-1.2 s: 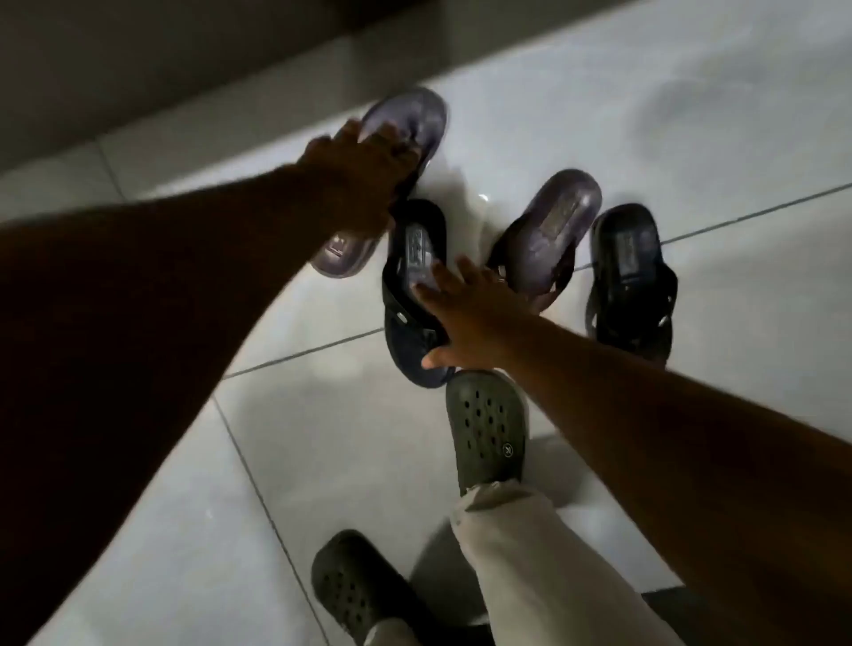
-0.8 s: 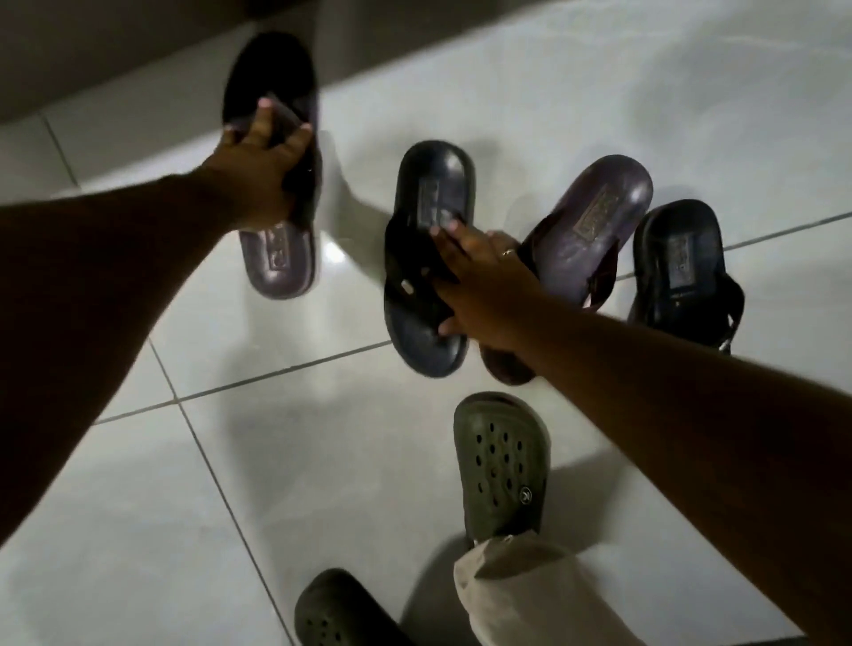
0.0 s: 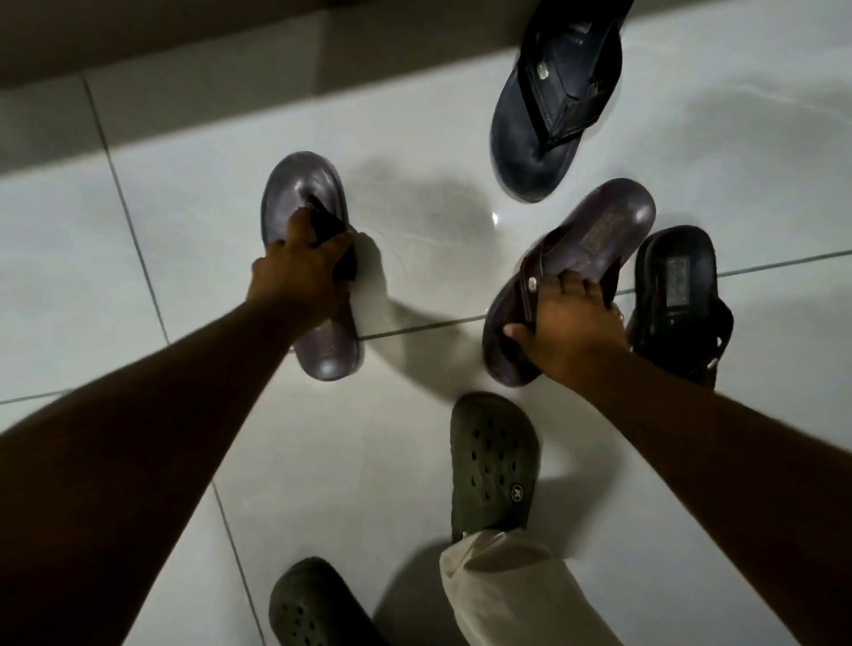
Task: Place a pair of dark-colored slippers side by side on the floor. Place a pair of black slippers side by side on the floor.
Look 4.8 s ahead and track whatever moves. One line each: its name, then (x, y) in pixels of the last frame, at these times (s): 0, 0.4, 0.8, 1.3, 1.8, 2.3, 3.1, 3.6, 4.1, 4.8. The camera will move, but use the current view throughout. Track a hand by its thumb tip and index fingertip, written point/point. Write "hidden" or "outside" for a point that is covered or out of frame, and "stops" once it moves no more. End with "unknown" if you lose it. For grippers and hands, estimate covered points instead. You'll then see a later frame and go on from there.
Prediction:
purple-brown flip-flop: (311, 265) (266, 332) (341, 406) (353, 410) (388, 324) (243, 272) (222, 270) stops
purple-brown flip-flop: (566, 277) (459, 269) (329, 207) (335, 206) (179, 285) (159, 292) (153, 325) stops
black flip-flop: (559, 91) (559, 91) (559, 91) (559, 91) (559, 91) (559, 91) (559, 91) (557, 124) (555, 150) (524, 219)
black flip-flop: (679, 317) (679, 317) (679, 317) (679, 317) (679, 317) (679, 317) (679, 317) (673, 336) (654, 242) (618, 197)
left hand: (350, 288)/(348, 233) (296, 308)/(253, 295) (302, 395)/(294, 433) (367, 239)/(332, 181) (201, 329)/(202, 311) (177, 336)/(166, 275) (312, 289)/(288, 193) unknown
right hand: (511, 325)/(552, 275) (444, 304)/(451, 281) (330, 229)/(333, 202) (324, 439)/(366, 359) (369, 361)/(389, 289) (236, 316)/(225, 239) (413, 269)/(447, 187) (645, 341)/(704, 288) (640, 227)/(695, 185) (597, 220)/(625, 147)

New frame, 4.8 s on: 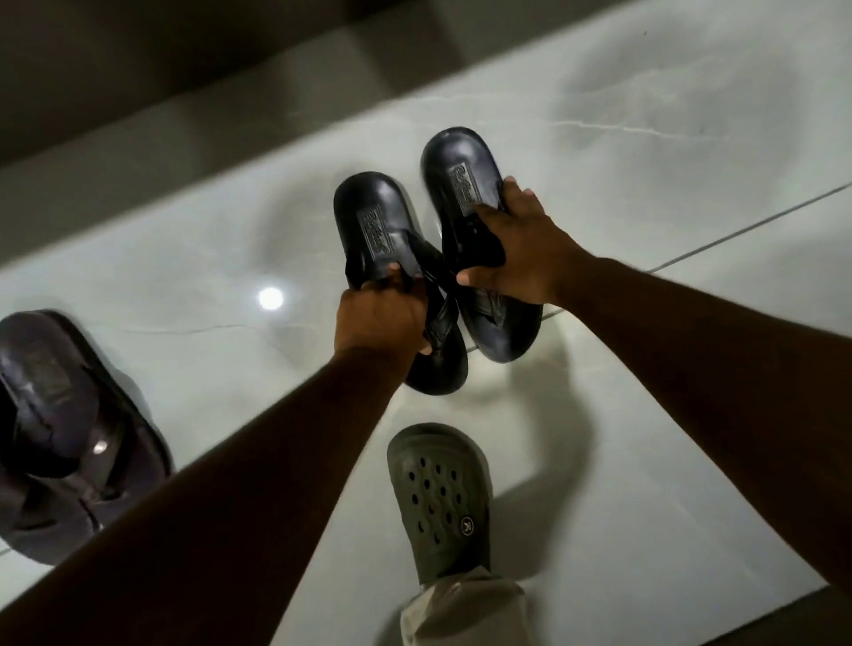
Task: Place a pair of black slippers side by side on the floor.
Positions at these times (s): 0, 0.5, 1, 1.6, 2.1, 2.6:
purple-brown flip-flop: (80, 420) (80, 420) (52, 433) outside outside outside
purple-brown flip-flop: (24, 513) (24, 513) outside outside outside hidden
left hand: (421, 342)/(411, 277) (236, 425)/(204, 348) (6, 530)/outside outside outside (433, 329)/(425, 245)
right hand: (460, 278)/(473, 200) (332, 302)/(349, 201) (68, 502)/(42, 421) outside (71, 452)/(85, 352) (492, 296)/(509, 241)

